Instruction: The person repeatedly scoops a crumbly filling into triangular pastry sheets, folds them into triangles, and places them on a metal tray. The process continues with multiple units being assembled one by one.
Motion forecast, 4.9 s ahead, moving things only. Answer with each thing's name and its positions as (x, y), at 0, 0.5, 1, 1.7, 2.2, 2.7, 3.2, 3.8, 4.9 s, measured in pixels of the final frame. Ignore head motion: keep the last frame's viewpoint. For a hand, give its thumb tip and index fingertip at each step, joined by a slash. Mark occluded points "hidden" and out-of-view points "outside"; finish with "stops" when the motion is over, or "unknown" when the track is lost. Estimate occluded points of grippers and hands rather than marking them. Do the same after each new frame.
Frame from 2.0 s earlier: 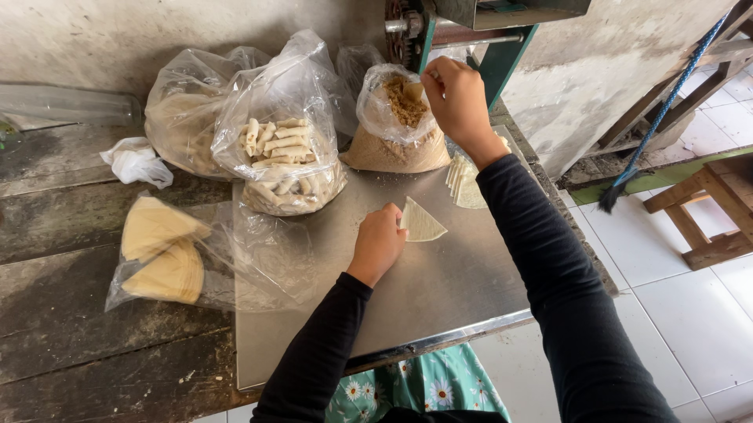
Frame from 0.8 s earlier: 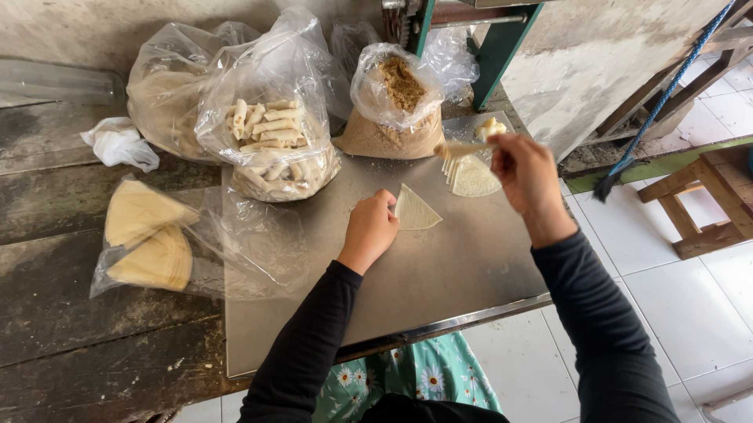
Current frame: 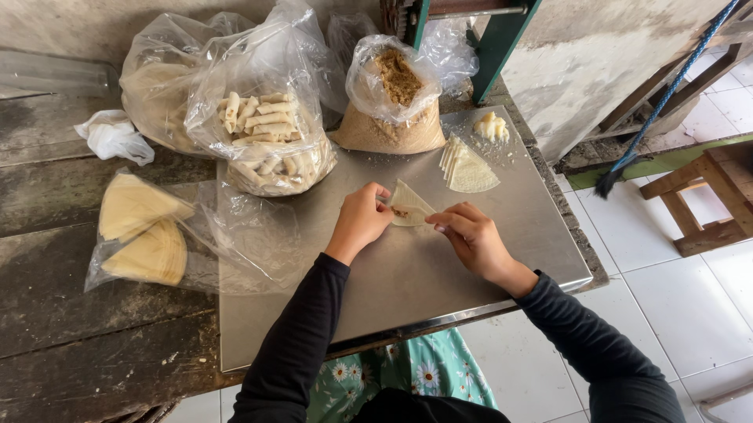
small wooden spoon: (420, 216) (436, 211) (427, 218) (422, 74) (400, 83) stops
left hand: (388, 211)/(385, 194) (388, 212)/(386, 194) (391, 214)/(385, 195) (393, 213)/(387, 194) (401, 210)/(393, 203) (403, 212)/(399, 211) (403, 212)/(398, 211) (402, 213)/(398, 210) (397, 201)/(391, 199)
right hand: (443, 227)/(431, 219) (456, 230)/(448, 221) (452, 233)/(441, 223) (450, 98)/(448, 86) (430, 202)/(439, 200) (431, 211)/(436, 209) (429, 210)/(437, 209) (416, 220)/(409, 208) (409, 201)/(414, 201)

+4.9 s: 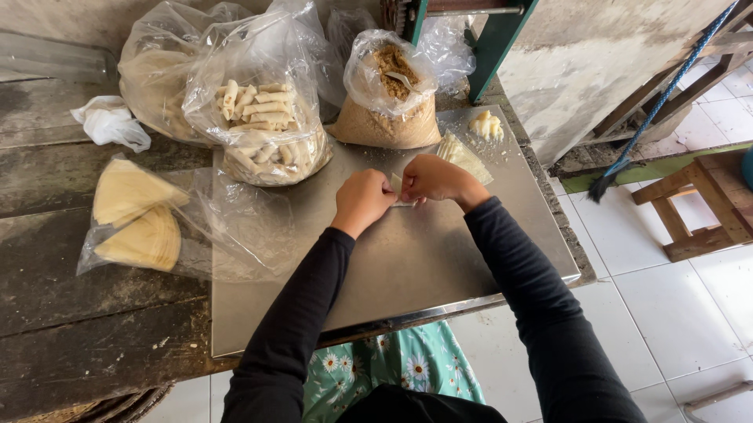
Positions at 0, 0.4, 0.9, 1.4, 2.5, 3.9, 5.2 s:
triangular pastry sheet: (400, 195) (400, 200) (398, 197) (399, 201) (397, 193) (307, 82) hidden
triangular pastry sheet: hidden hidden hidden hidden hidden (451, 163) (410, 200)
left hand: (393, 195)/(387, 193) (395, 201)/(392, 202) (390, 198)/(387, 196) (399, 201)/(391, 201) (390, 193)/(382, 190) (312, 99)/(292, 108) (401, 193)/(388, 191)
right hand: (405, 196)/(410, 196) (404, 198)/(409, 193) (401, 195)/(408, 193) (406, 198)/(409, 194) (404, 188)/(411, 186) (444, 187)/(454, 181) (420, 121)/(437, 99)

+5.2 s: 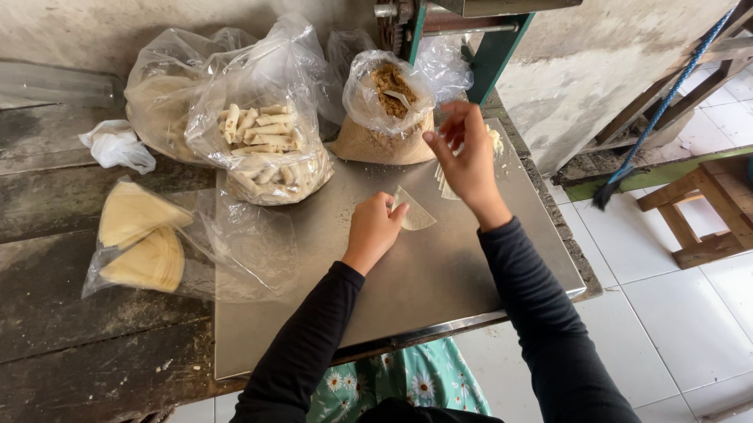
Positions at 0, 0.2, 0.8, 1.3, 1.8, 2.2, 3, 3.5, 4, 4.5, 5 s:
small wooden spoon: (398, 98) (398, 98) (408, 80) (424, 73) (462, 153) (432, 202) (443, 216) (445, 82) (396, 87) stops
left hand: (405, 206)/(392, 203) (400, 209)/(389, 202) (397, 212)/(390, 203) (392, 211)/(389, 201) (389, 213)/(390, 203) (393, 216)/(390, 202) (394, 215)/(391, 202) (399, 217)/(394, 203) stops
right hand: (423, 136)/(440, 113) (418, 107)/(421, 82) (424, 65)/(419, 67) (461, 59)/(447, 61) (507, 143)/(493, 144) (462, 195)/(449, 195) (472, 231)/(460, 224) (470, 104)/(464, 94) (432, 187)/(441, 185) (433, 216)/(441, 213) (416, 220)/(422, 206)

